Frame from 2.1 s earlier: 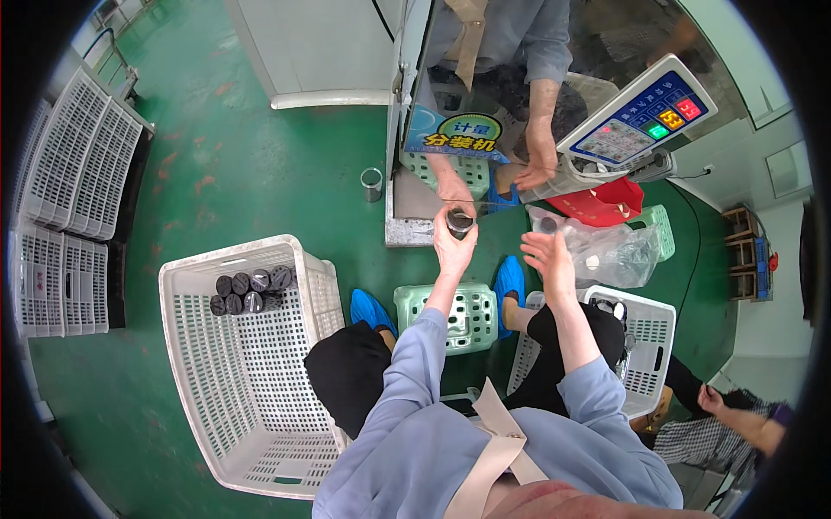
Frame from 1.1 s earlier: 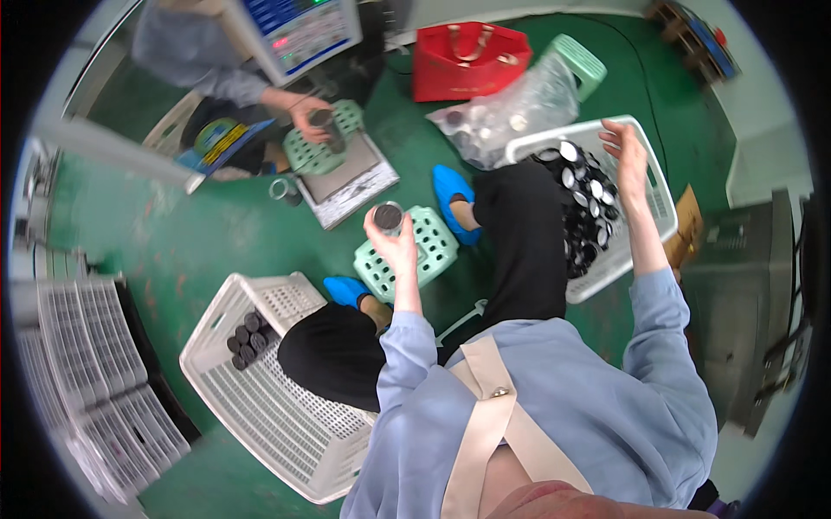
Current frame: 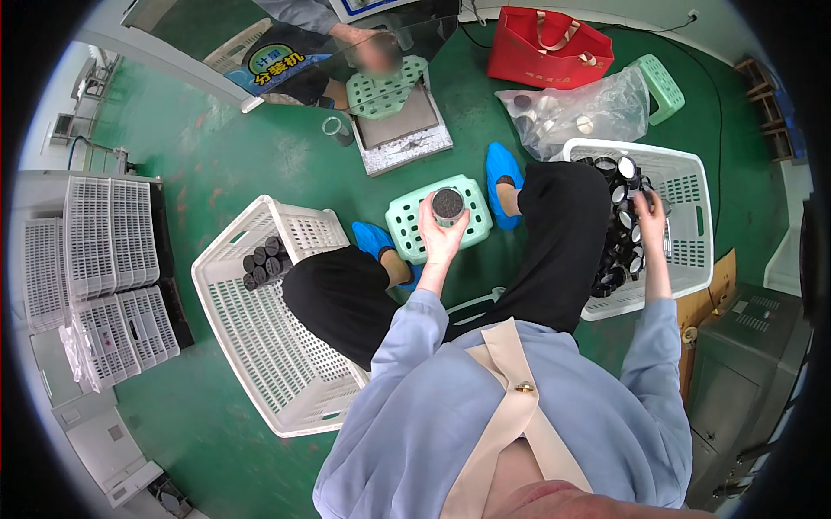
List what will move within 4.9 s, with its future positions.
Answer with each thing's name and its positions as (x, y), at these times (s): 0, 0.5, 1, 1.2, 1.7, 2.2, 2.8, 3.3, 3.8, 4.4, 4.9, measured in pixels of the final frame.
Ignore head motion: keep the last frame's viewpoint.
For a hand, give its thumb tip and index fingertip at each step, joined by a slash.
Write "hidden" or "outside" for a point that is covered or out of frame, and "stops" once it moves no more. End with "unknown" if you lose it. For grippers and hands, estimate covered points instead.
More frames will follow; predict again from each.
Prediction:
clear jar filled with dark granules: (447, 206) (457, 225) (463, 227) (462, 228) (479, 215) (473, 216) (456, 244) (500, 309) (480, 235) (509, 263) (512, 285)
black screw lid with white liner: (643, 199) (564, 184) (465, 221) (454, 229) (467, 218) (451, 237) (438, 247) (482, 315) (478, 230) (504, 263) (494, 301)
left hand: (463, 213)/(433, 193) (480, 231)/(449, 201) (483, 234)/(454, 204) (487, 232)/(458, 199) (495, 222)/(464, 205) (492, 240)/(466, 211) (476, 251)/(444, 224) (493, 323)/(494, 297) (492, 238)/(473, 219) (522, 279)/(513, 249) (522, 304)/(526, 270)
right hand: (637, 194)/(645, 189) (587, 154)/(538, 155) (465, 232)/(445, 188) (455, 244)/(434, 204) (455, 205)/(446, 192) (435, 226)/(427, 222) (430, 246)/(421, 234) (463, 316)/(462, 313) (467, 222)/(469, 218) (484, 256)/(487, 257) (487, 308)/(475, 288)

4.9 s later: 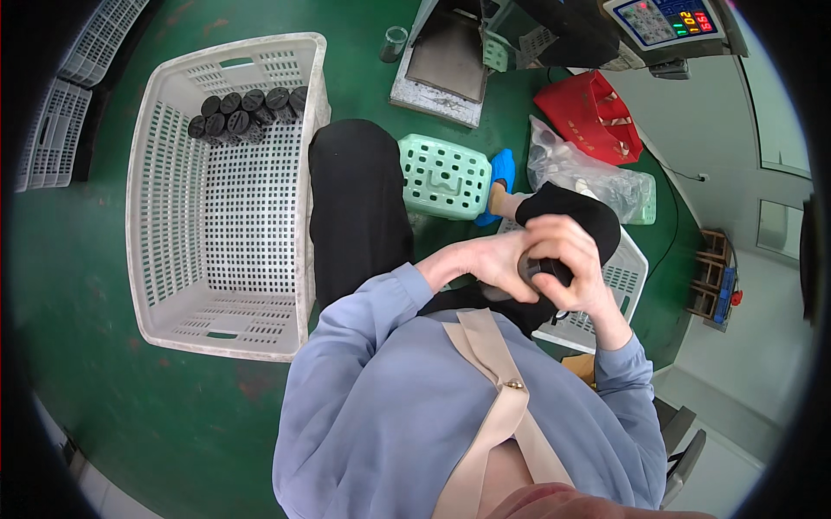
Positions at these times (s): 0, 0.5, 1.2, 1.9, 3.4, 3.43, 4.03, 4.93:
clear jar filled with dark granules: (532, 267) (521, 231) (553, 226) (545, 222) (549, 293) (552, 286) (556, 248) (569, 244)
black screw lid with white liner: (551, 269) (535, 227) (587, 217) (570, 203) (586, 314) (589, 305) (599, 262) (609, 253)
left hand: (534, 288)/(551, 261) (531, 248)/(524, 213) (546, 260)/(546, 203) (546, 257)/(547, 222) (546, 303)/(554, 287) (553, 296)/(559, 279) (564, 254)/(572, 228) (572, 260)/(578, 223)
right hand: (536, 273)/(538, 250) (528, 210)/(530, 211) (574, 201)/(571, 197) (585, 177)/(555, 168) (561, 299)/(572, 297) (564, 293)/(574, 288) (590, 237)/(600, 242) (591, 239)/(604, 227)

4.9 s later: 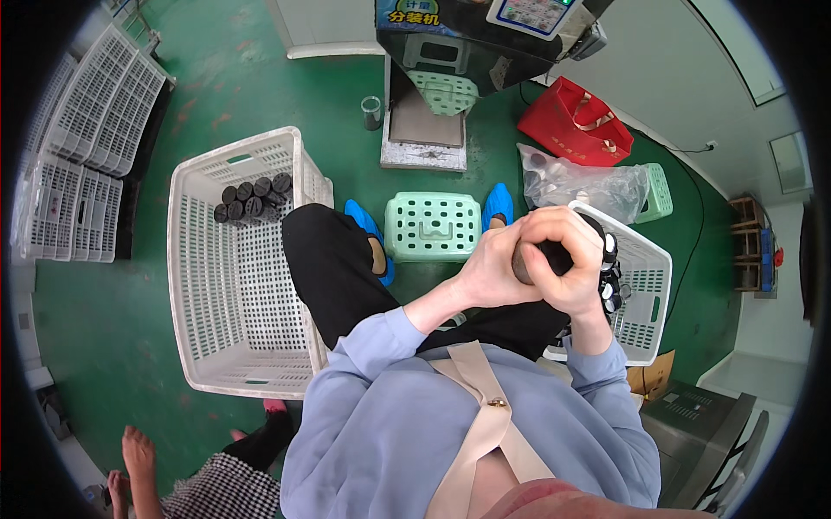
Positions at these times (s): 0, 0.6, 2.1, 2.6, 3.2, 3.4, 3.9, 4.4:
clear jar filled with dark granules: (532, 261) (526, 237) (530, 245) (526, 239) (523, 236) (519, 227) (524, 244) (517, 283)
black screw lid with white liner: (551, 258) (540, 226) (539, 237) (533, 232) (532, 229) (521, 220) (526, 237) (533, 268)
left hand: (540, 275)/(537, 238) (543, 259)/(526, 221) (543, 270)/(531, 225) (536, 262)/(524, 216) (539, 246)/(523, 211) (540, 248)/(521, 206) (535, 271)/(532, 226) (529, 306)/(541, 273)
right hand: (528, 250)/(536, 235) (538, 255)/(552, 198) (543, 278)/(535, 219) (531, 261)/(539, 203) (512, 223)/(517, 203) (507, 231)/(511, 180) (511, 258)/(502, 204) (518, 283)/(514, 258)

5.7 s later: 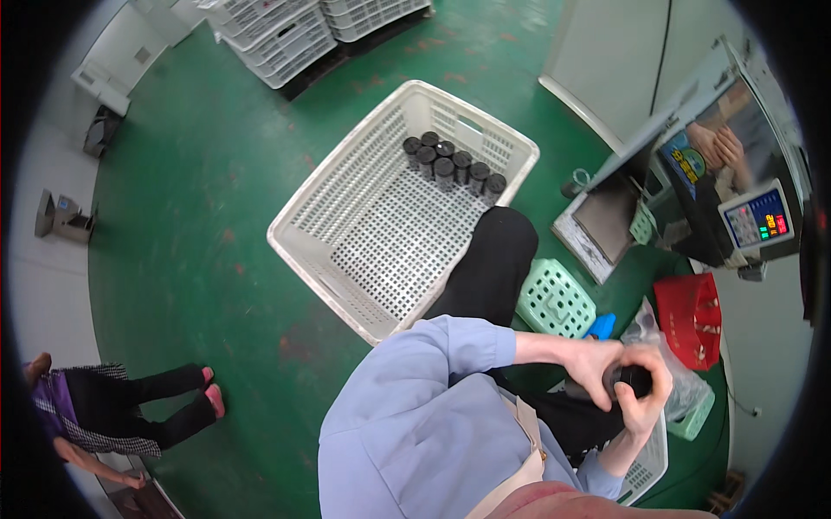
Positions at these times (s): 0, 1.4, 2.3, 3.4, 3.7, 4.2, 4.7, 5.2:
clear jar filled with dark granules: (613, 381) (453, 191) hidden hidden hidden hidden hidden hidden
black screw lid with white liner: (634, 380) (456, 180) hidden hidden hidden hidden hidden hidden
empty clear plastic jar: hidden hidden hidden (598, 420) (601, 420) (599, 419) (651, 447) (601, 345)
left hand: (604, 406)/(629, 383) (469, 199)/(443, 185) (430, 175)/(428, 170) (561, 344)/(562, 344) (536, 357)/(538, 352) (400, 353)/(405, 357) (518, 331)/(528, 329) (594, 368)/(624, 330)
right hand: (621, 378)/(631, 362) (653, 371)/(659, 366) (643, 400)/(647, 396) (591, 426)/(590, 425) (590, 427)/(592, 428) (587, 424)/(587, 422) (641, 457)/(643, 458) (610, 413)/(635, 413)

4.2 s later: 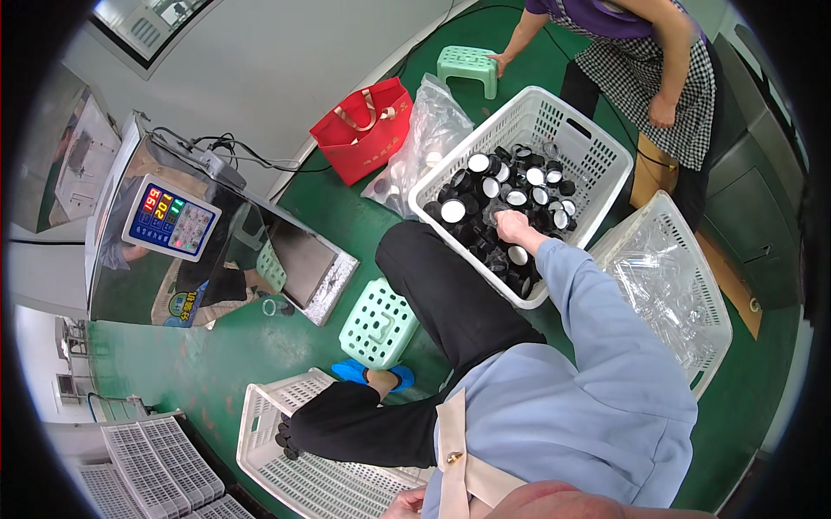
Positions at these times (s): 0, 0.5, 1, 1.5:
empty clear plastic jar: (495, 213) (492, 176) (363, 358) (354, 340)
left hand: (426, 497)/(430, 491) (376, 432)/(373, 421) (393, 348)/(343, 335) (378, 333)/(336, 327)
right hand: (503, 226)/(502, 224) (507, 185)/(509, 180) (418, 351)/(400, 341) (464, 239)/(451, 229)

